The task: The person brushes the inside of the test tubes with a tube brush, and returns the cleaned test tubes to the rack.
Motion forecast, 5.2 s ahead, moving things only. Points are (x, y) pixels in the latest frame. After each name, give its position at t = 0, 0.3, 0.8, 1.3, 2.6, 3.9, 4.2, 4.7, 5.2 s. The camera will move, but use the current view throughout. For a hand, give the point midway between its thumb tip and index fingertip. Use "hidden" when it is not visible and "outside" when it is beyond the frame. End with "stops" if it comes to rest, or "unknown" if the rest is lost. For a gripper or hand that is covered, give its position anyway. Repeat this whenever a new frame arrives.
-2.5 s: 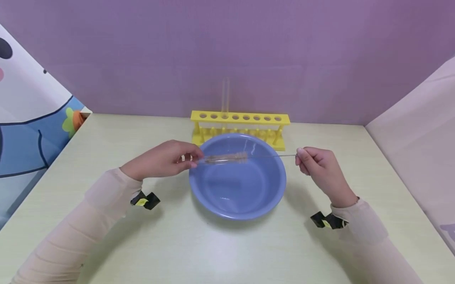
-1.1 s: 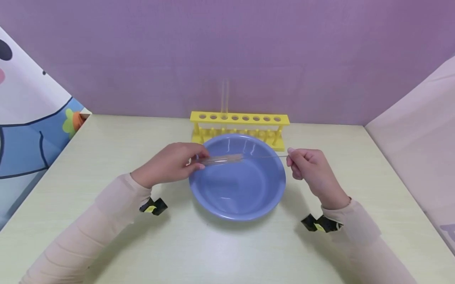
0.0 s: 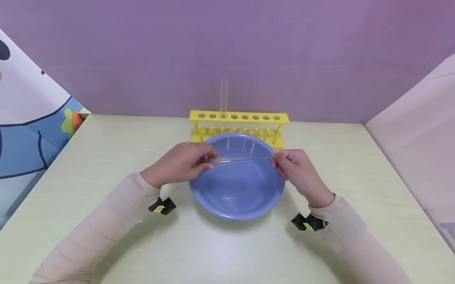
clear glass test tube: (212, 162) (213, 162) (217, 163) (217, 163) (216, 169) (209, 172) (206, 172) (202, 173) (199, 174)
wire-handled tube brush: (232, 159) (227, 161) (219, 163) (220, 163) (234, 166) (250, 166) (254, 165) (258, 165) (262, 164)
left hand: (214, 165) (215, 165) (218, 165) (219, 166) (219, 173) (214, 175) (212, 175) (209, 175) (205, 175)
right hand: (272, 161) (267, 162) (260, 165) (260, 164) (274, 162) (295, 161) (299, 160) (306, 159) (310, 157)

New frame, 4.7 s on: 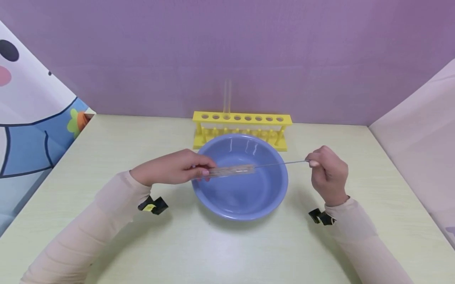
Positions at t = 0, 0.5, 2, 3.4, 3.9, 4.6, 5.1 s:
clear glass test tube: (205, 174) (201, 174) (193, 175) (188, 175) (184, 167) (187, 144) (188, 129)
wire-handled tube brush: (261, 166) (264, 165) (271, 163) (282, 161) (284, 158) (278, 167) (277, 171)
left hand: (211, 176) (207, 176) (195, 176) (186, 176) (184, 169) (185, 148) (186, 133)
right hand: (309, 160) (313, 159) (322, 158) (335, 158) (336, 156) (318, 157) (313, 159)

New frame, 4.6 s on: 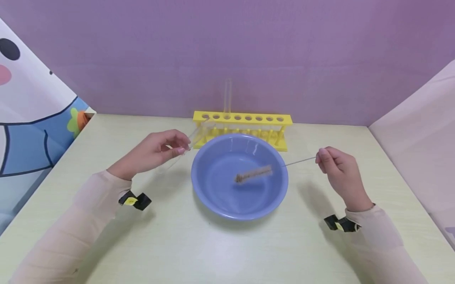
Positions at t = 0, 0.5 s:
clear glass test tube: (187, 144) (189, 129)
left hand: (186, 147) (186, 133)

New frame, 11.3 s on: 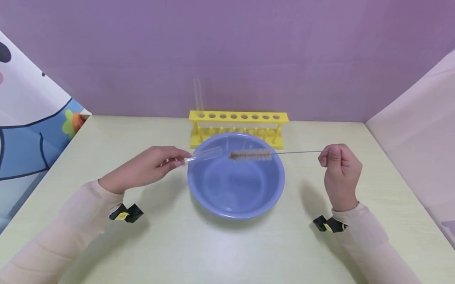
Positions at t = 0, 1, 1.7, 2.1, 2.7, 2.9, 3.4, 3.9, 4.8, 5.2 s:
wire-handled tube brush: (280, 153) (279, 151) (276, 153) (274, 155) (271, 158) (270, 158) (269, 160) (265, 157) (261, 157) (259, 156)
left hand: (185, 162) (187, 168) (188, 167) (186, 167) (185, 167) (186, 167) (187, 166) (189, 161) (193, 161) (195, 161)
right hand: (326, 150) (330, 149) (323, 151) (318, 154) (315, 159) (315, 159) (315, 158) (309, 159) (303, 157) (301, 158)

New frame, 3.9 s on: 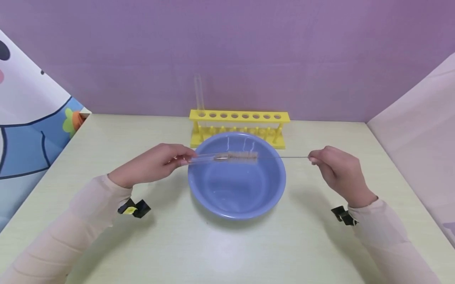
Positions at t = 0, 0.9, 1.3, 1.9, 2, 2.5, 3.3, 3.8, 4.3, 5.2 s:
clear glass test tube: (191, 159) (194, 160) (195, 159) (196, 157) (197, 157) (197, 157) (198, 158) (198, 157) (199, 157) (205, 159)
wire-handled tube brush: (266, 157) (262, 157) (260, 156) (256, 154) (256, 154) (254, 156) (251, 156) (250, 156) (250, 156) (243, 156)
left hand: (189, 161) (193, 161) (195, 161) (198, 159) (198, 159) (199, 160) (202, 159) (203, 159) (206, 159) (211, 159)
right hand: (310, 160) (304, 158) (303, 158) (299, 158) (298, 158) (295, 159) (292, 160) (292, 159) (291, 160) (284, 160)

